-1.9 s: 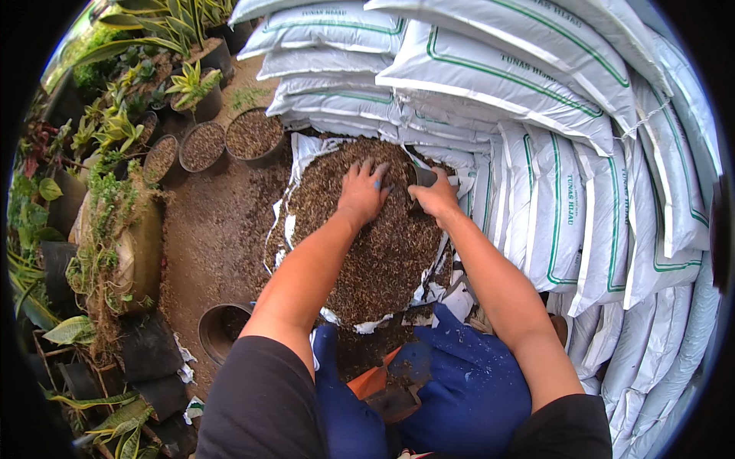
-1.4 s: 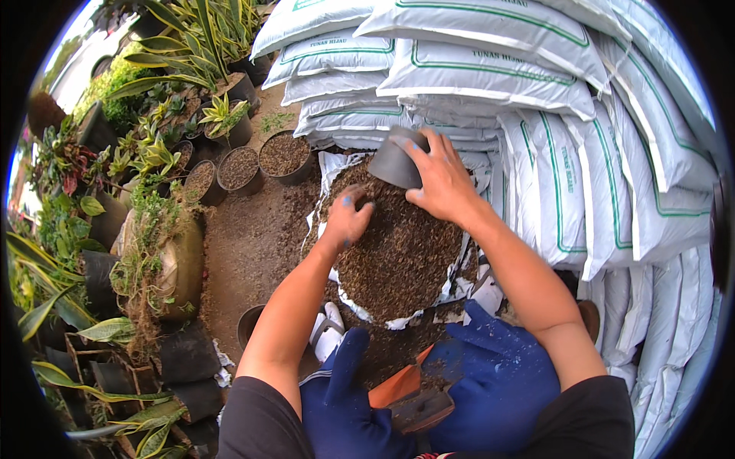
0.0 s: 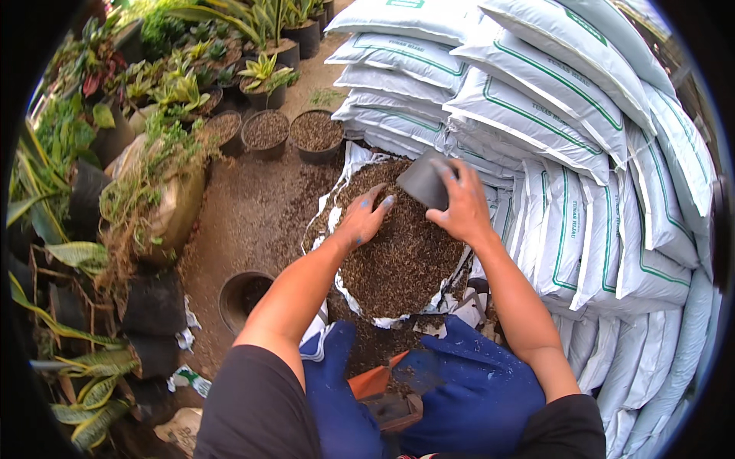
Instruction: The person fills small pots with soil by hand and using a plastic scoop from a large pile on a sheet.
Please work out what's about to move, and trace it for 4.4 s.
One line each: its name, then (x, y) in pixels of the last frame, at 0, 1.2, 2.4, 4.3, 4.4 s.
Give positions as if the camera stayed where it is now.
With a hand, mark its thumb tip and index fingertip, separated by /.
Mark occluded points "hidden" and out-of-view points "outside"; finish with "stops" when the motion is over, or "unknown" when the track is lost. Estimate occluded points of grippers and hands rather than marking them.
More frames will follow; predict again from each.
small dark gray plastic pot: (427, 180) (471, 200) (456, 207) (429, 186) (432, 183)
left hand: (391, 201)/(382, 187) (426, 231)/(441, 200) (423, 220)/(416, 187) (412, 181)/(399, 170) (416, 180)/(402, 170)
right hand: (434, 213)/(437, 164) (464, 211)/(485, 189) (443, 219)/(467, 201) (421, 199)/(435, 172) (425, 198)/(440, 173)

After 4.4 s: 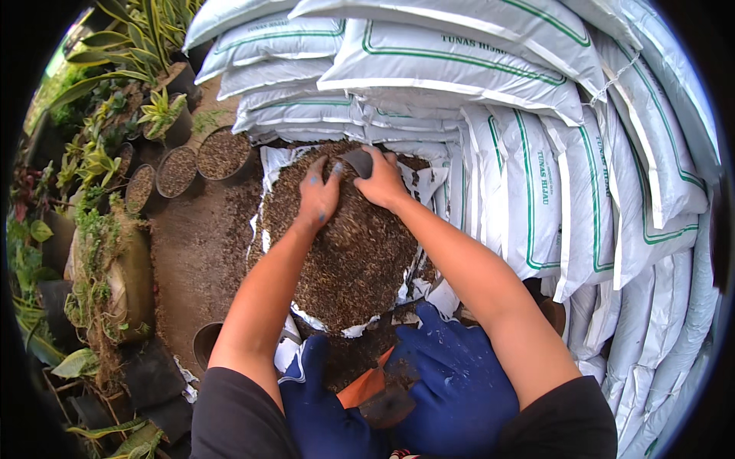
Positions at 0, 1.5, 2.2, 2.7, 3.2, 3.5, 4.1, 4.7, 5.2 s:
small dark gray plastic pot: (359, 162) (390, 197) (390, 173) (373, 170) (402, 149) (408, 159) (384, 190) (373, 173) (368, 157)
left hand: (338, 166)/(323, 157) (321, 196)/(297, 193) (319, 168)/(316, 166) (310, 184)/(307, 185) (305, 192)/(286, 181) (316, 186)/(297, 174) (328, 185)/(309, 176) (318, 176)/(298, 173) (310, 170)/(312, 157)
right hand: (356, 181)/(366, 147) (382, 217)/(398, 184) (382, 193)/(389, 156) (379, 196)/(381, 156) (397, 168)/(413, 134) (405, 186)/(407, 147) (379, 209)/(389, 178) (359, 191)/(381, 158) (364, 189)/(390, 137)

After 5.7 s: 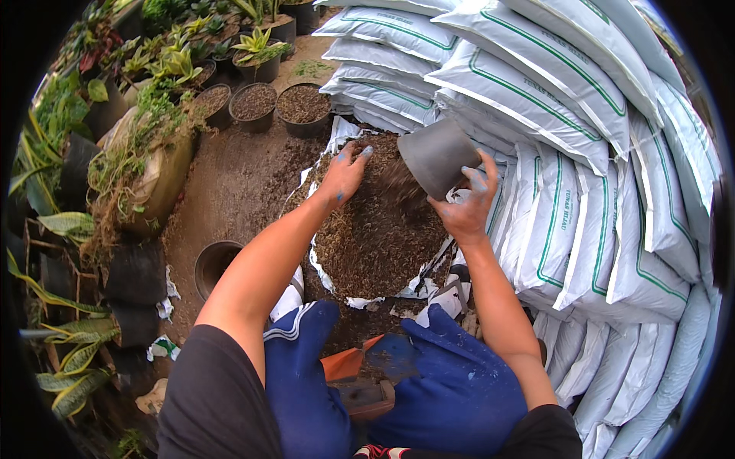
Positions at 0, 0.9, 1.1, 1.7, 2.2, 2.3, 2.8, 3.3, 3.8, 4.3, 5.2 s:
small dark gray plastic pot: (439, 157) (388, 129) (392, 130) (399, 156) (427, 146) (416, 152) (426, 179) (437, 181) (442, 144) (415, 145) (440, 165)
left hand: (368, 151)/(359, 145) (366, 162)/(349, 149) (368, 162)/(352, 146) (364, 157)/(348, 155) (386, 168)/(373, 154) (386, 168)/(374, 154) (393, 174)/(379, 158) (414, 155)/(405, 148) (368, 141)/(378, 163) (366, 148)/(391, 158) (397, 150)/(370, 159)
right hand: (433, 188)/(464, 166) (402, 155)/(394, 119) (405, 154)/(394, 119) (414, 179)/(410, 144) (432, 173)/(428, 140) (423, 177)/(415, 144) (421, 196)/(428, 166) (424, 191)/(440, 171) (431, 167)/(458, 135) (406, 180)/(427, 134) (430, 193)/(451, 157)

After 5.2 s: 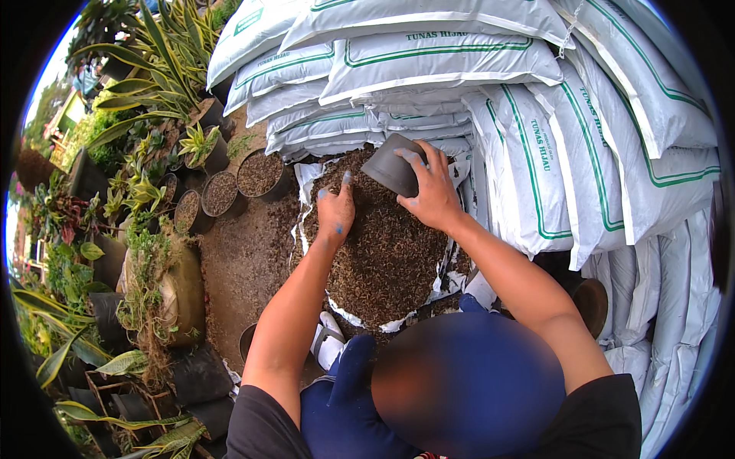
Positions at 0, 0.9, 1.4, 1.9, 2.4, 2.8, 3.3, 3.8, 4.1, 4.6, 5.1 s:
small dark gray plastic pot: (395, 165) (427, 166) (419, 192) (409, 175) (387, 190) (362, 251) (402, 327) (384, 307) (369, 261) (386, 271) (387, 198)
left hand: (352, 173)/(338, 191) (346, 205)/(347, 196) (390, 253)/(369, 197) (382, 251)/(360, 194) (354, 275)/(359, 237) (345, 322)/(354, 301) (343, 334)/(346, 309) (337, 330)/(344, 297) (337, 318)/(338, 285) (336, 291)/(340, 265) (338, 269)/(327, 242)
right hand: (402, 196)/(400, 152) (424, 184)/(439, 147) (416, 218)/(425, 172) (413, 204)/(412, 152) (385, 196)/(405, 152) (359, 228)/(366, 223) (385, 300)/(401, 316) (384, 276)/(393, 296) (380, 230)/(383, 253) (394, 234)/(384, 273) (388, 195)/(412, 169)

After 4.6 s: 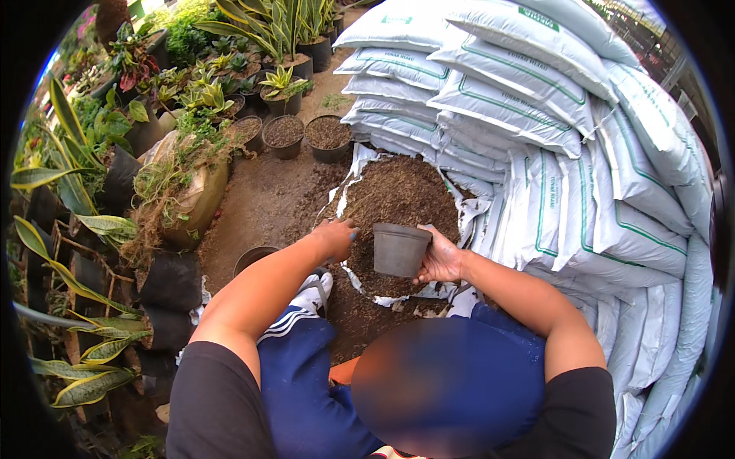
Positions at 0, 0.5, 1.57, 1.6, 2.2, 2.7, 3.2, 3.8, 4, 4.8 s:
small dark gray plastic pot: (400, 250) (425, 194) (444, 204) (445, 209) (439, 196) (429, 175) (437, 209) (439, 176) (434, 171) (425, 185)
left hand: (345, 255)/(356, 236) (359, 235)/(358, 211) (396, 205)/(388, 185) (399, 206)/(392, 187) (404, 192)/(395, 186) (380, 188)/(373, 185) (418, 202)/(405, 182) (385, 188)/(374, 176) (373, 196)/(363, 184) (392, 217)/(377, 192)
right hand: (420, 222)/(395, 253) (430, 191)/(449, 184) (433, 219)/(461, 196) (429, 225)/(458, 203) (428, 211)/(456, 184) (426, 204)/(440, 164) (428, 225)/(450, 200) (435, 203)/(449, 164) (433, 202)/(444, 163) (427, 208)/(430, 174)

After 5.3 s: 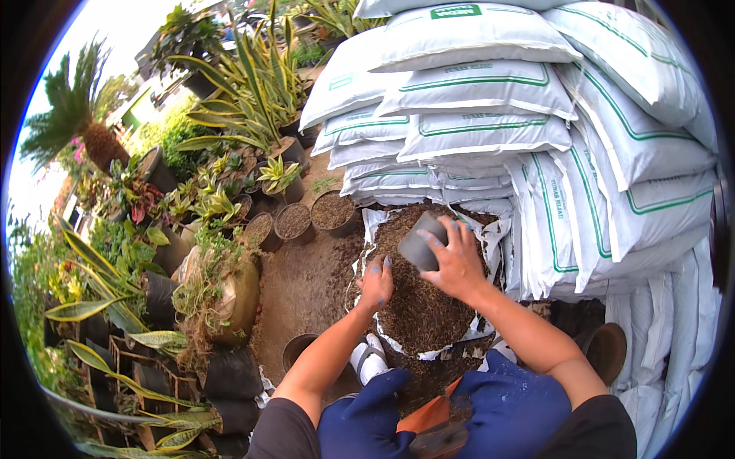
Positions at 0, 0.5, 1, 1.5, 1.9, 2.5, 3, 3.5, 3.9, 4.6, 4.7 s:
small dark gray plastic pot: (424, 242) (445, 219) (463, 244) (447, 231) (475, 245) (462, 238) (415, 230) (428, 220) (428, 230) (463, 242) (459, 246)
left hand: (388, 260)/(385, 259) (389, 256)/(384, 263) (392, 256)/(395, 250) (413, 256)/(405, 239) (435, 276)/(416, 245) (426, 263)/(417, 236) (396, 265)/(388, 247) (397, 253)/(386, 239) (402, 251)/(393, 241) (417, 247)/(407, 236) (421, 247)/(411, 236)
right hand: (425, 271)/(423, 233) (439, 241)/(449, 211) (455, 267)/(464, 234) (448, 260)/(450, 220) (471, 261)/(487, 232) (457, 250)/(474, 226) (431, 257)/(421, 216) (435, 241)/(431, 207) (438, 252)/(431, 214) (463, 249)/(478, 224) (460, 253)/(475, 232)

